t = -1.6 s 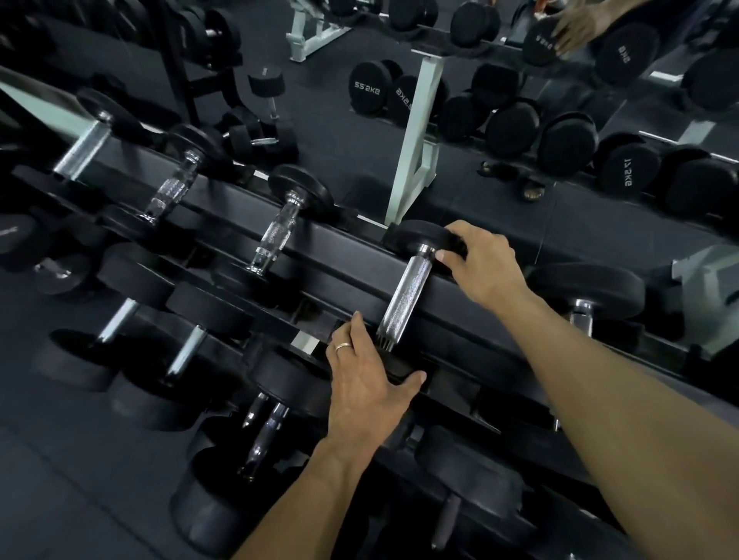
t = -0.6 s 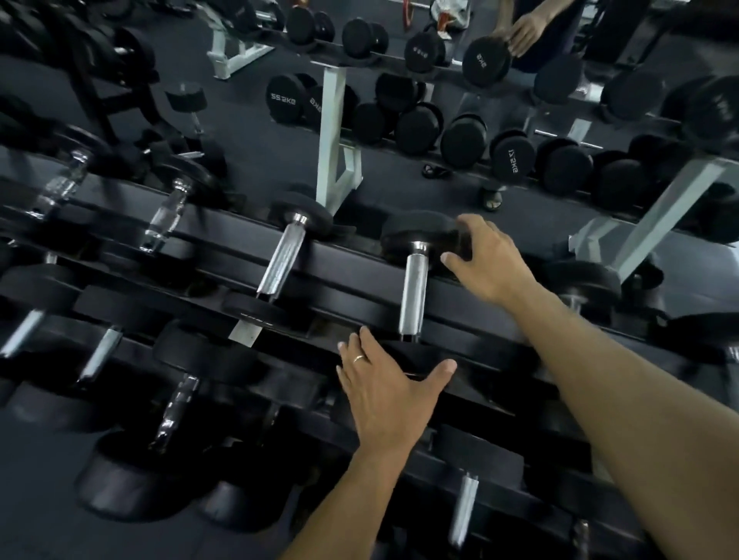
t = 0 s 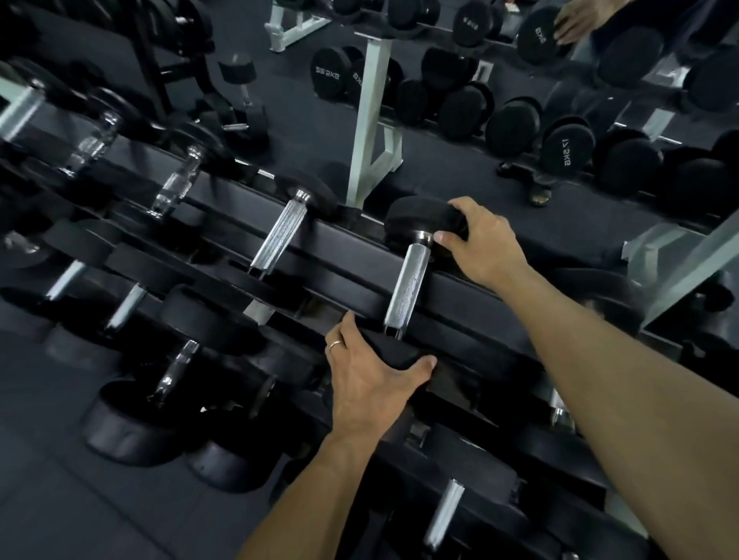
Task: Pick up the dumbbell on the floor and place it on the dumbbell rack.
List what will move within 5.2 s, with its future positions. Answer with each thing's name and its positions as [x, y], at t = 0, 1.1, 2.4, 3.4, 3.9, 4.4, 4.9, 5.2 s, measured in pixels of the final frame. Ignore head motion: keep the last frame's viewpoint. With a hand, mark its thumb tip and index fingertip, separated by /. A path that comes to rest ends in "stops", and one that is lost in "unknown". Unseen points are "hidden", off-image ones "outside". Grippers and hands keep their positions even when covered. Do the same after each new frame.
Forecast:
left hand: [435, 358]/[352, 306] [526, 397]/[427, 326] [628, 466]/[507, 385] outside/[737, 516] outside/[731, 505] outside/[719, 495] outside outside
right hand: [436, 232]/[447, 206] [550, 288]/[569, 246] [638, 333]/[655, 281] outside outside outside outside outside

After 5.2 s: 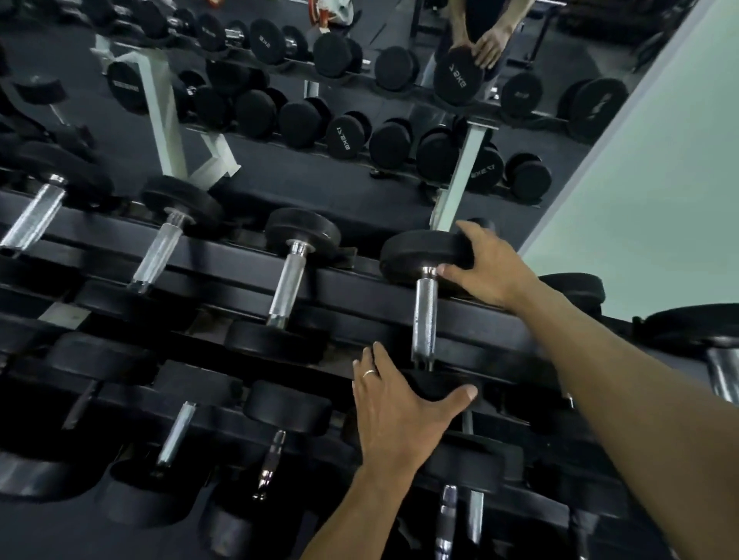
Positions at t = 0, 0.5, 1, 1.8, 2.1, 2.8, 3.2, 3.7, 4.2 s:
left hand: [473, 381]/[369, 336] [471, 390]/[377, 328] [465, 388]/[375, 336] [663, 468]/[551, 410] [652, 416]/[531, 399] [647, 423]/[536, 382] [647, 419]/[531, 381] outside/[705, 406] outside/[715, 423]
right hand: [437, 269]/[454, 226] [453, 269]/[467, 248] [457, 280]/[474, 235] [630, 353]/[633, 302] [606, 317]/[604, 265] [595, 304]/[591, 279] [609, 322]/[609, 276] outside outside

